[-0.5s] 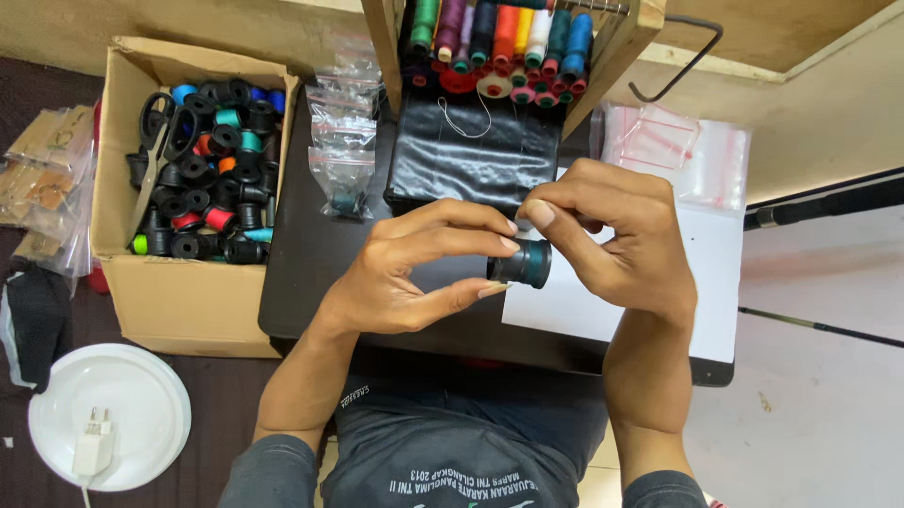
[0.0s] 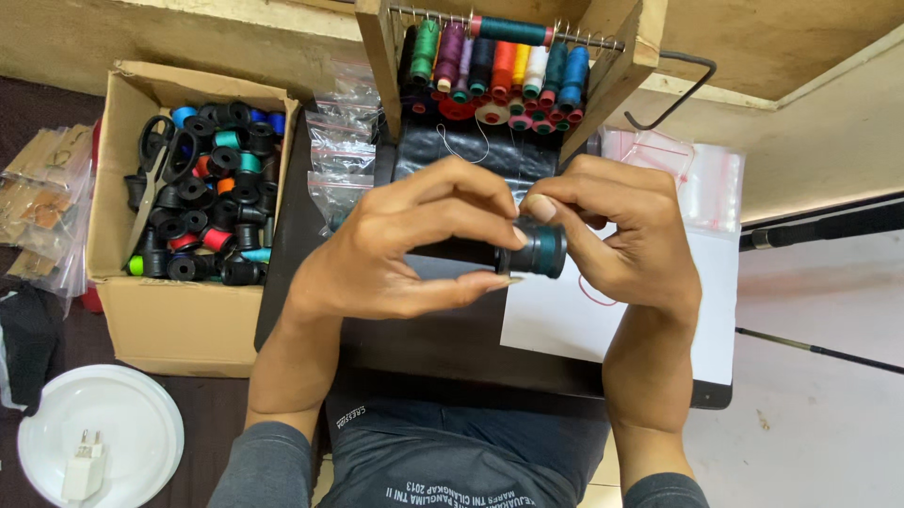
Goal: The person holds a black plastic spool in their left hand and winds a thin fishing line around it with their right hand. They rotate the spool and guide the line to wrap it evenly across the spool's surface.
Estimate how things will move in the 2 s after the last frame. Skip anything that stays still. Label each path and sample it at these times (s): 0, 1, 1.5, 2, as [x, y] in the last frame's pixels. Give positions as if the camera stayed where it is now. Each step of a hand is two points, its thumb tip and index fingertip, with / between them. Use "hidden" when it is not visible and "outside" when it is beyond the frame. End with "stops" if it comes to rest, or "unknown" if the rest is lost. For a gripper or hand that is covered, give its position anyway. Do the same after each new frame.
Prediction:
black plastic spool with teal line: [533, 250] [524, 204] [532, 218] [530, 221]
left hand: [502, 282]/[518, 241] [506, 227]/[501, 200] [513, 234]/[511, 215] [511, 235]/[509, 215]
right hand: [537, 196]/[531, 210] [535, 252]/[538, 257] [552, 219]/[555, 231] [554, 191]/[557, 203]

